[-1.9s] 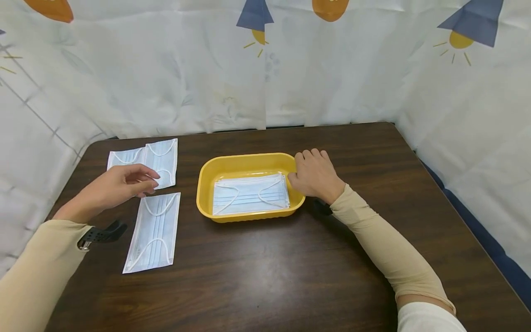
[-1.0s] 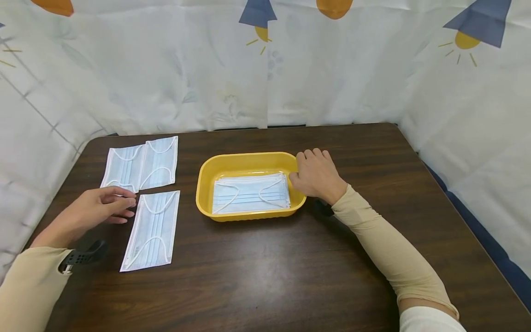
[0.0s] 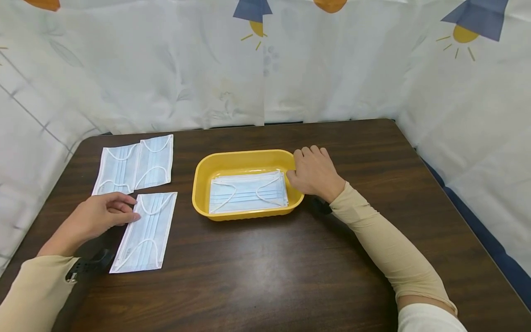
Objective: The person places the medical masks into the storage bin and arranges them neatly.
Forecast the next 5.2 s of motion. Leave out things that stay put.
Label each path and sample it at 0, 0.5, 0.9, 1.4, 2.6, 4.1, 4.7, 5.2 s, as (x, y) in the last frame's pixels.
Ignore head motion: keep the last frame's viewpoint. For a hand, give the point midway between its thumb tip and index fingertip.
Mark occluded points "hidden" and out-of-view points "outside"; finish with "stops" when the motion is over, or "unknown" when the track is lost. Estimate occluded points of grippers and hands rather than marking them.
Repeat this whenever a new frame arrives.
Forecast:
light blue medical mask: (146, 231) (144, 229) (145, 229) (145, 228) (146, 225) (148, 215) (155, 203) (155, 195)
left hand: (125, 212) (121, 211) (119, 214) (118, 218) (116, 217) (121, 205) (127, 191) (126, 183)

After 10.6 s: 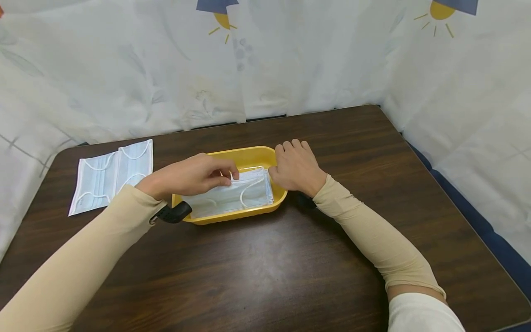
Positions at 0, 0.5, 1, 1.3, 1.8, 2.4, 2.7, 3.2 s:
left hand: (223, 185) (227, 178) (227, 176) (227, 175) (226, 172) (215, 164) (201, 162) (165, 157)

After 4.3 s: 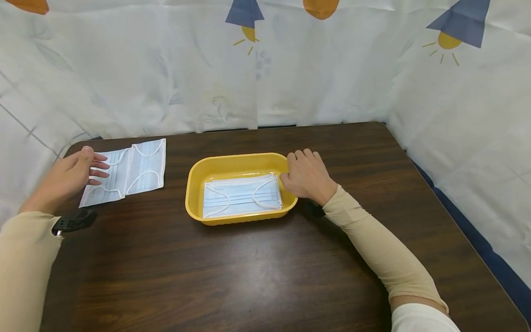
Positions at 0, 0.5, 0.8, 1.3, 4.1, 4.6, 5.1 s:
left hand: (88, 157) (63, 162) (59, 163) (71, 175) unknown

